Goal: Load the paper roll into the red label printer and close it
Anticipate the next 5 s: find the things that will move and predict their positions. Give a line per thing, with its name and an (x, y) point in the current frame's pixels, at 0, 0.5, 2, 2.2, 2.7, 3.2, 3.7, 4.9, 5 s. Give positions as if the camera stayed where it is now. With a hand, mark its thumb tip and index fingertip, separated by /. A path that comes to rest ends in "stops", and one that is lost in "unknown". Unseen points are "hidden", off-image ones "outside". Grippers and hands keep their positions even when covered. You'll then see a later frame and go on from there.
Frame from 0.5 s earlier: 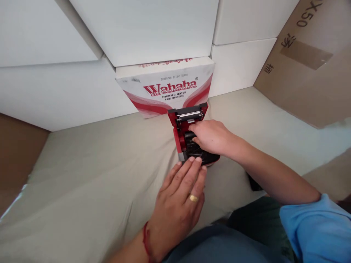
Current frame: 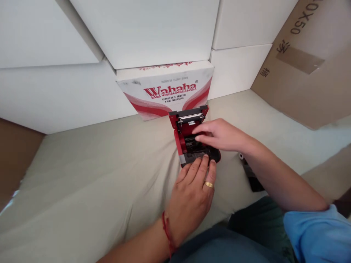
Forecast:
black paper roll with white core: (193, 142) (201, 158) (201, 158) (201, 158) (201, 158) (196, 144) (231, 160) (198, 195) (198, 195)
black paper roll with white core: (250, 170) (250, 170) (250, 170) (250, 170) (250, 170) (250, 170) hidden (218, 144) (202, 140)
left hand: (210, 179)/(216, 163) (213, 183)/(217, 169) (182, 157)/(167, 129) (183, 159)/(167, 130) (177, 152)/(173, 137) unknown
right hand: (197, 136)/(192, 136) (206, 106)/(199, 111) (219, 168)/(206, 162) (220, 168)/(207, 163) (217, 152)/(207, 152) (200, 140)/(196, 139) (240, 155)/(231, 151) (224, 146)/(222, 135) (208, 146)/(206, 135)

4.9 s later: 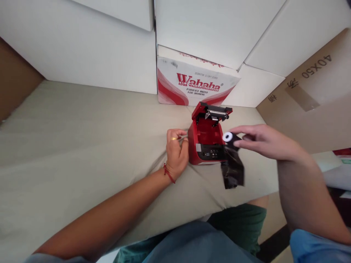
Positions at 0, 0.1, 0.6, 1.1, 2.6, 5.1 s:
black paper roll with white core: (236, 175) (236, 175) (236, 175) (236, 175) (236, 175) (230, 144)
black paper roll with white core: (232, 143) (218, 136) (208, 137) (241, 166) stops
left hand: (189, 136)/(185, 135) (197, 149)/(200, 140) (215, 169)/(228, 161) (217, 172)/(227, 167) (197, 147)/(189, 120) (188, 141)/(188, 143)
right hand: (234, 146)/(232, 137) (220, 143)/(218, 133) (208, 135)/(200, 127) (231, 102)/(222, 103) (229, 168)/(220, 161) (238, 146)/(231, 140)

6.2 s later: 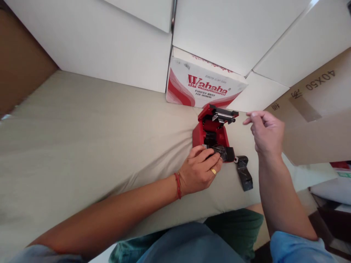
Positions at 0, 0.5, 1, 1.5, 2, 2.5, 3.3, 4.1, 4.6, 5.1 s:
black paper roll with white core: (211, 140) (211, 140) (211, 140) (211, 140) (211, 140) (213, 143) (254, 153) (236, 169) stops
black paper roll with white core: (243, 167) (243, 167) (243, 167) (243, 167) (243, 167) (243, 167) (243, 167) (262, 172) (214, 137) (214, 140)
left hand: (216, 165)/(223, 161) (215, 167)/(226, 162) (216, 165)/(228, 162) (200, 146)/(195, 121) (204, 148)/(197, 120) (183, 138)/(187, 140) (184, 140)/(186, 139) (193, 134)/(184, 145) (219, 173)/(232, 164) (219, 171)/(229, 161)
right hand: (251, 112)/(242, 115) (237, 128)/(226, 127) (228, 147)/(217, 143) (228, 171)/(220, 161) (228, 169)/(220, 162) (218, 136)/(214, 139) (252, 152)/(248, 149) (261, 175)/(254, 167) (217, 139)/(209, 131) (218, 136)/(212, 128)

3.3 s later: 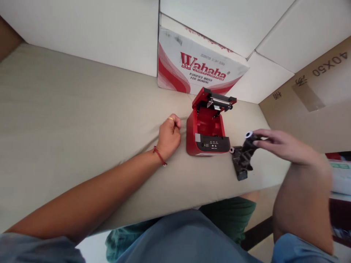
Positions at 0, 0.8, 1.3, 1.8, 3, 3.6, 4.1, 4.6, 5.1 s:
black paper roll with white core: (251, 142) (230, 159) stops
black paper roll with white core: (238, 159) (258, 163) (209, 126) (208, 129) (215, 141) (215, 141) (215, 141) (206, 128) (213, 126)
left hand: (177, 129)/(178, 127) (186, 122)/(176, 134) (212, 164)/(226, 154) (213, 161)/(224, 151) (213, 165)/(228, 157) (195, 132)/(189, 107) (197, 137)/(190, 106) (179, 126)/(179, 126) (178, 132)/(180, 131)
right hand: (249, 142)/(244, 139) (257, 165)/(250, 158) (212, 128)/(204, 120) (214, 124)/(207, 116) (223, 136)/(213, 131) (217, 162)/(217, 148) (226, 158)/(221, 151) (211, 125)/(204, 125) (216, 130)/(214, 124)

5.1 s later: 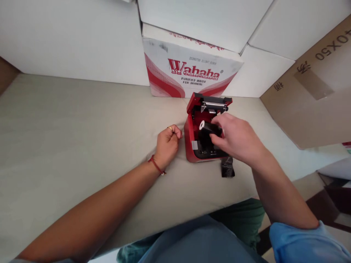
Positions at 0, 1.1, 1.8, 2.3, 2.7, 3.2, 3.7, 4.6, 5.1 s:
black paper roll with white core: (228, 166) hidden (204, 130) (207, 134) stops
black paper roll with white core: (210, 131) (246, 160) stops
left hand: (177, 139)/(178, 139) (178, 139)/(180, 140) (211, 167)/(227, 159) (213, 167)/(225, 162) (214, 166)/(221, 164) (214, 167)/(220, 165) (206, 162)/(218, 152) (187, 134)/(184, 119) unknown

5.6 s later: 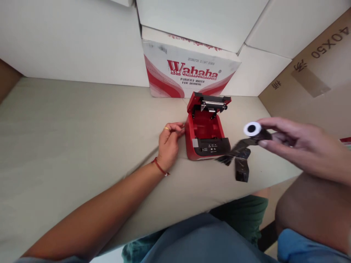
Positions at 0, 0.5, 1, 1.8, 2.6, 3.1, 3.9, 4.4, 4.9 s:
black paper roll with white core: (257, 134) (235, 165) stops
black paper roll with white core: (241, 162) (241, 162) (281, 158) (202, 125) (209, 144) (209, 144) (209, 144) (209, 144) (203, 132)
left hand: (179, 132)/(180, 132) (178, 142)/(180, 141) (180, 139)/(182, 140) (213, 162)/(218, 154) (214, 164)/(222, 153) (212, 163)/(224, 157) (190, 139)/(185, 117) (192, 141)/(185, 114) (193, 143)/(186, 118)
right hand: (257, 141)/(246, 126) (246, 148)/(238, 141) (281, 159)/(264, 153) (205, 126)/(196, 121) (230, 103)/(218, 107) (223, 136)/(214, 133) (224, 147)/(211, 144) (224, 154)/(213, 151) (209, 127)/(202, 127)

